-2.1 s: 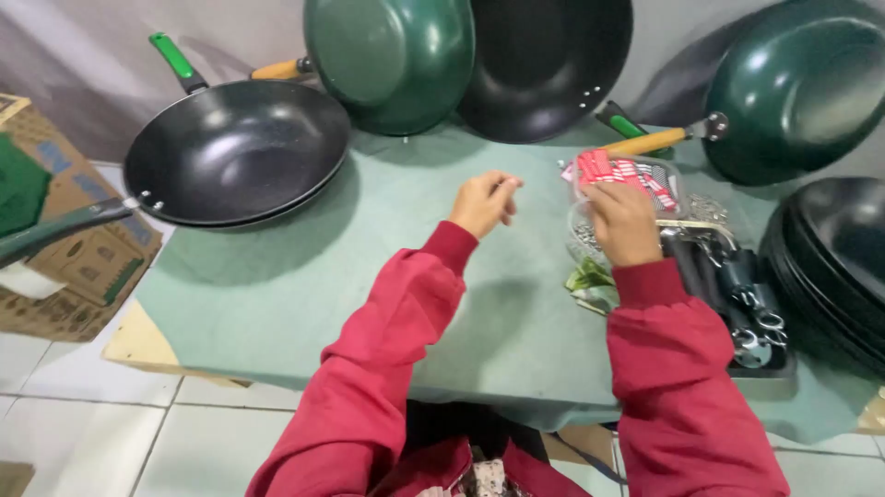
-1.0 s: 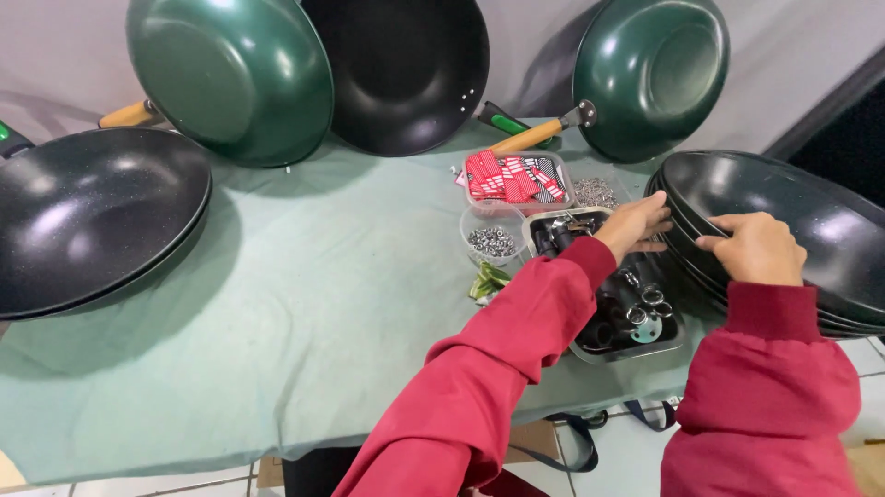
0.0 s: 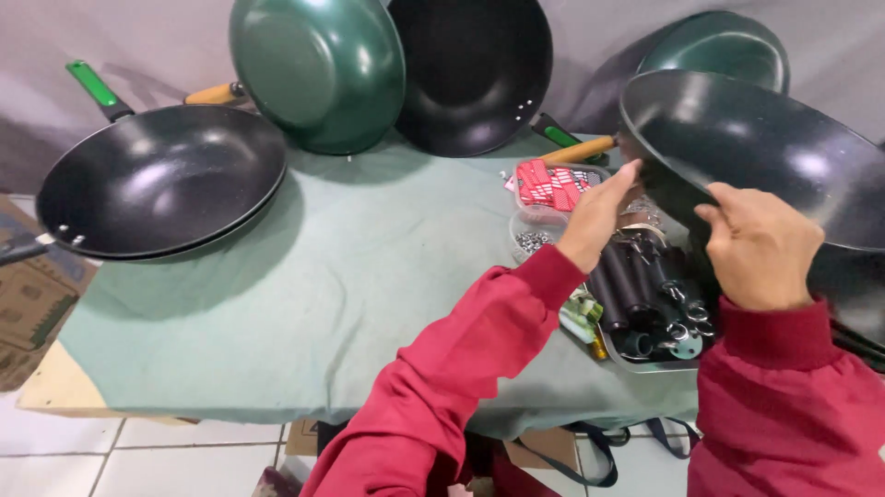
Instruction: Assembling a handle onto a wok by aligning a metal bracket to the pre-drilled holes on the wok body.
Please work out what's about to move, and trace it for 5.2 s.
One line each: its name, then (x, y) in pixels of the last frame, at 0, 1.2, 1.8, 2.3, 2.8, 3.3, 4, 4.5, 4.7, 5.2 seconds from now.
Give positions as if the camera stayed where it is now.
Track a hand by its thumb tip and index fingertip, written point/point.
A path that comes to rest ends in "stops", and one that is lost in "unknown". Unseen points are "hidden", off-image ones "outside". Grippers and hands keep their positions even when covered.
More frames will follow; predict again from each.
dark green wok body without handle: (761, 166) (463, 198) (413, 157) (398, 226) (399, 218) (398, 209) (407, 205) stops
left hand: (629, 169)/(646, 162) (433, 265)/(437, 260) (384, 233)/(408, 247) (342, 259)/(359, 246) (372, 263)/(380, 256) (414, 257)/(443, 248) (409, 267)/(432, 255) (408, 269)/(438, 263) stops
right hand: (711, 202)/(710, 192) (479, 242)/(472, 238) (434, 308)/(465, 244) (457, 296)/(454, 266) (471, 268)/(462, 242) (472, 253)/(467, 227) (551, 257)/(550, 245) (657, 262)/(658, 248) (655, 261)/(658, 252) (675, 232)/(680, 241)

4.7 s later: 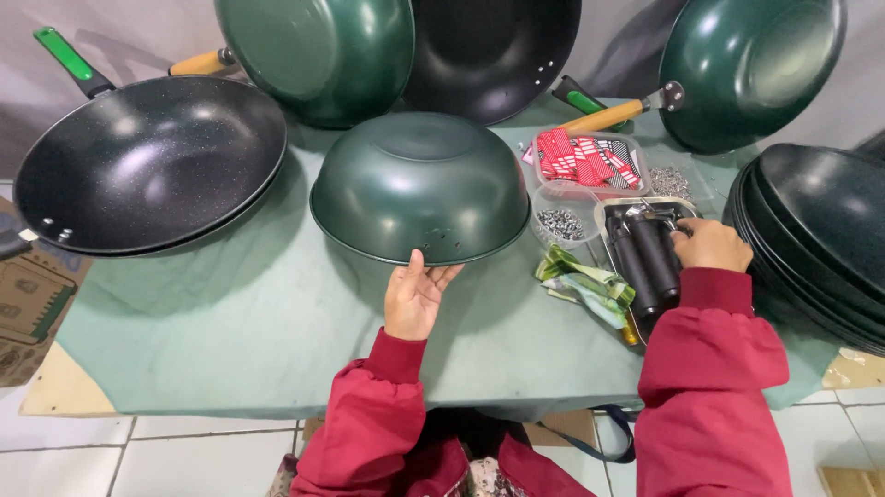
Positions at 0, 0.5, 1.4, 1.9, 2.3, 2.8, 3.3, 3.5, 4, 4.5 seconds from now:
left hand: (416, 252)/(446, 245) (416, 253)/(444, 247) (419, 252)/(421, 277) (427, 251)/(423, 280) (442, 258)/(445, 265) stops
right hand: (676, 235)/(679, 225) (699, 203)/(703, 213) (465, 246)/(445, 234) (435, 231)/(428, 231) (427, 238)/(427, 234) (453, 278)/(445, 261) (448, 279)/(440, 269) stops

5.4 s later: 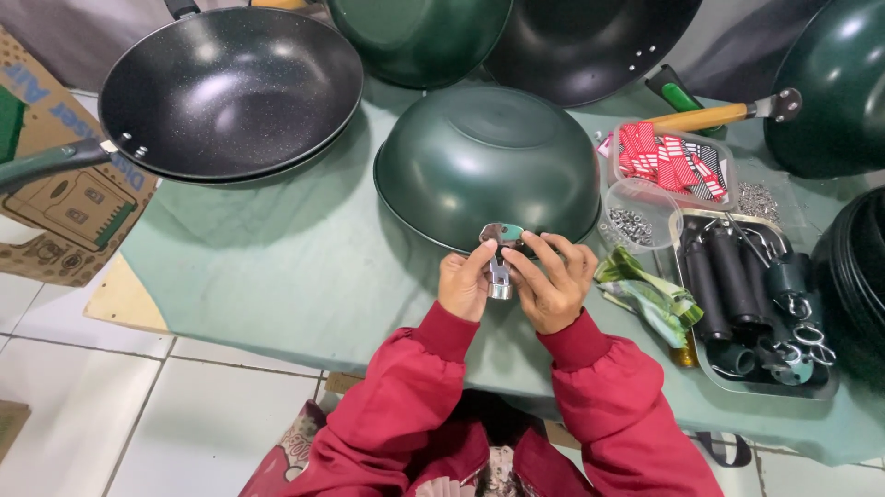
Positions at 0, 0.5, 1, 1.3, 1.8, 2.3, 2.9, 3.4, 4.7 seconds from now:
dark green wok body without handle: (487, 171) (486, 170) (485, 171) (485, 169) (477, 171) (478, 174) (478, 168) (477, 152) (481, 157)
shiny metal handle bracket: (501, 254) (500, 255) (499, 254) (497, 251) (493, 254) (496, 256) (500, 246) (508, 219) (509, 230)
left hand: (499, 242)/(505, 245) (501, 243)/(506, 246) (498, 243)/(502, 247) (494, 241)/(498, 246) (487, 246)/(488, 238) (490, 250)/(491, 243) (494, 239)/(496, 233) (500, 211)/(503, 207) (508, 220)/(508, 214)
right hand: (508, 268)/(504, 251) (508, 269)/(505, 252) (506, 273)/(503, 253) (571, 241)/(564, 229) (634, 215)/(634, 213) (621, 213)/(621, 208) (632, 203)/(639, 193) (541, 267)/(535, 254) (503, 212)/(504, 185)

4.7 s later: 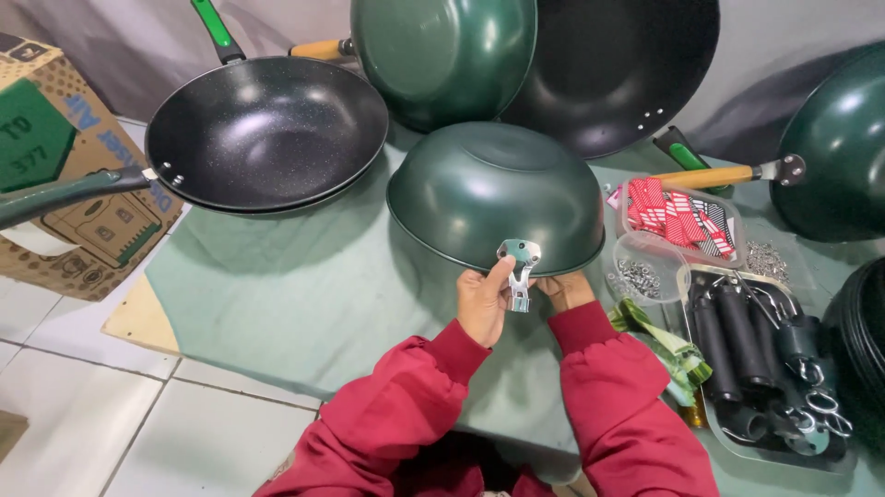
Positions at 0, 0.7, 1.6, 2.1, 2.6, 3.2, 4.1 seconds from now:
left hand: (518, 260)/(519, 254) (512, 258)/(510, 249) (500, 258)/(497, 245) (495, 260)/(493, 245) (497, 266)/(494, 253) (502, 269)/(500, 259) (505, 270)/(502, 260)
right hand: (514, 251)/(516, 226) (509, 258)/(503, 240) (535, 281)/(523, 283) (645, 253)/(635, 239) (619, 263)/(622, 260) (648, 268)/(643, 264) (640, 240)/(645, 234)

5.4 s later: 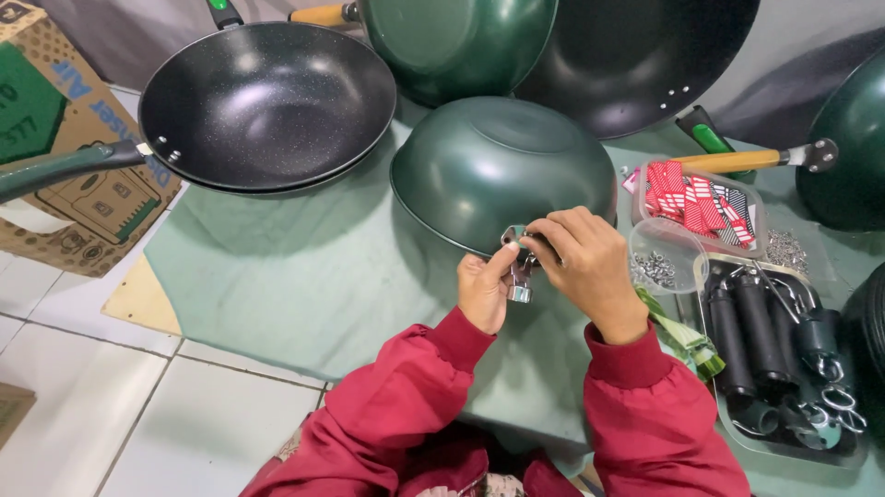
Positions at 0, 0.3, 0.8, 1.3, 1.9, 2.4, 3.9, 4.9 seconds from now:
right hand: (527, 230)/(531, 226) (524, 229)/(527, 230) (523, 230)/(524, 228) (522, 230)/(532, 229) (561, 226)/(532, 224) (562, 231)/(531, 231) (527, 225)/(527, 228) (524, 228)/(529, 229)

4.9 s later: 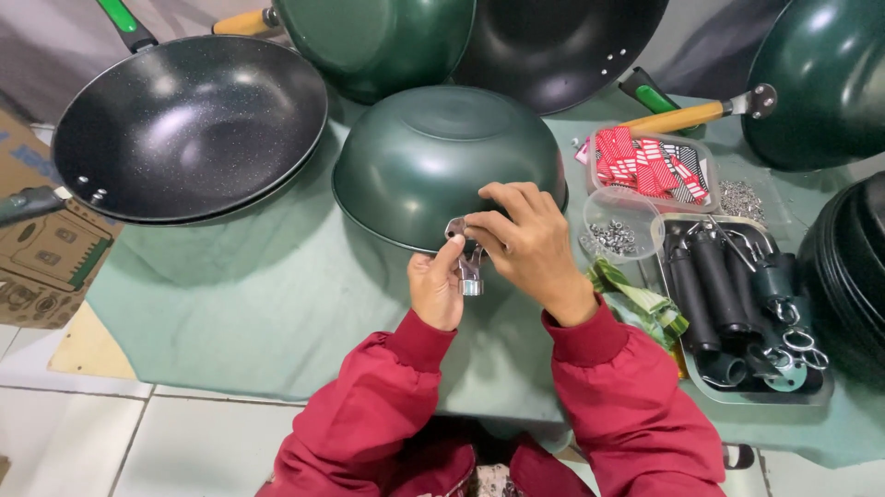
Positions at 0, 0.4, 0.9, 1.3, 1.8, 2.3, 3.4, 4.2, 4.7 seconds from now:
right hand: (466, 221)/(472, 222) (512, 204)/(516, 198) (625, 224)/(629, 232) (621, 219)/(620, 213) (602, 221)/(608, 217) (539, 256)/(535, 251) (479, 231)/(478, 217) (488, 232)/(487, 216) (483, 247)/(474, 248)

